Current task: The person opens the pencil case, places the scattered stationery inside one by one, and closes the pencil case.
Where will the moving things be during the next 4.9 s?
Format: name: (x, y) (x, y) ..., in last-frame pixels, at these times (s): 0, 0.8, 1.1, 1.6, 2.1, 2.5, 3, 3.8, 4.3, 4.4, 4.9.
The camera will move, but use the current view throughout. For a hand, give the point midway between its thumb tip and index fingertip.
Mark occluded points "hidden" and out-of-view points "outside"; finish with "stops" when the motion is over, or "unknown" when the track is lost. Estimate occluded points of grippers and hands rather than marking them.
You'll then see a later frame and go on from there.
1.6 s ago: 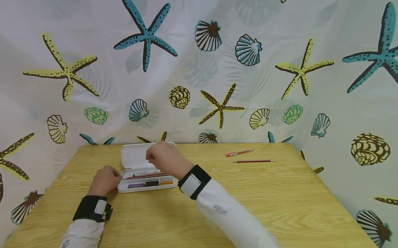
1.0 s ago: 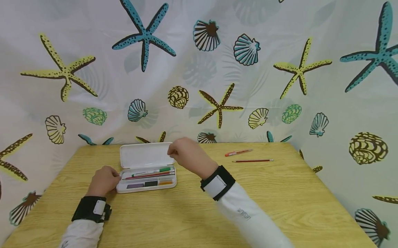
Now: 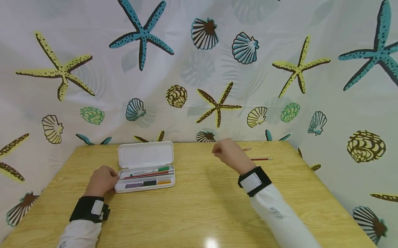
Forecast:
red pencil: (253, 159) (253, 159) (253, 159) (246, 159) (246, 159) (246, 160) (247, 160) (245, 158) (236, 154) (235, 154) (223, 152)
right hand: (214, 153) (238, 154) (243, 156) (244, 156) (244, 157) (244, 159) (243, 159) (239, 156) (230, 154) (228, 154) (218, 152)

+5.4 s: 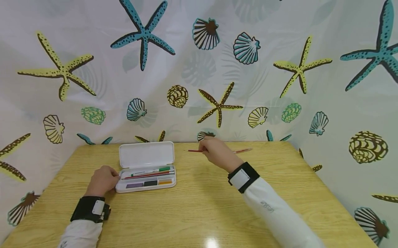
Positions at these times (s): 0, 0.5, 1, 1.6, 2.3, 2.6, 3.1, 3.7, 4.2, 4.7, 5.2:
red pencil: (206, 152) (183, 154) (166, 159) (152, 163) (150, 166) (149, 165) (148, 163) (144, 165) (143, 171) (141, 176) (146, 175)
right hand: (202, 150) (182, 153) (167, 157) (155, 161) (153, 164) (152, 163) (151, 161) (146, 163) (145, 168) (146, 173) (149, 169)

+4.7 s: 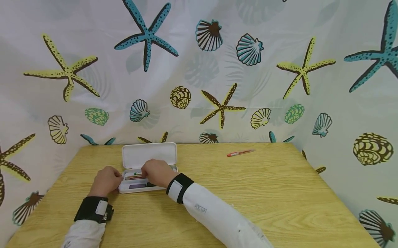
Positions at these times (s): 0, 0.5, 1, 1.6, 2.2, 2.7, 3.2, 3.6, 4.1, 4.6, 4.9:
orange gel pen: (241, 153) (241, 153) (241, 153) (241, 153) (241, 153) (241, 153) (238, 152) (239, 152) (239, 153) (234, 153) (226, 150)
right hand: (149, 174) (152, 170) (153, 164) (170, 145) (208, 141) (228, 145) (235, 150) (237, 152) (238, 154) (234, 152) (227, 149)

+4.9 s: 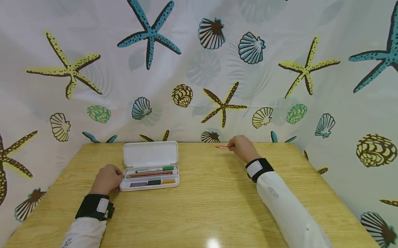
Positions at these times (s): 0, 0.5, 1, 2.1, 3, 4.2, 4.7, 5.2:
orange gel pen: (229, 147) (208, 143) (194, 143) (155, 157) (144, 165) (147, 173) stops
right hand: (228, 148) (208, 144) (194, 144) (161, 155) (149, 165) (155, 170) (161, 163) (181, 145)

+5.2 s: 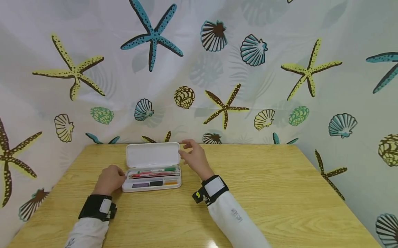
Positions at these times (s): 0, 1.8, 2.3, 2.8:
white pencil case: (153, 167) (151, 177) (151, 177) hidden
left hand: (129, 175) (128, 176) (138, 167) unknown
right hand: (182, 145) (174, 166) (173, 171) unknown

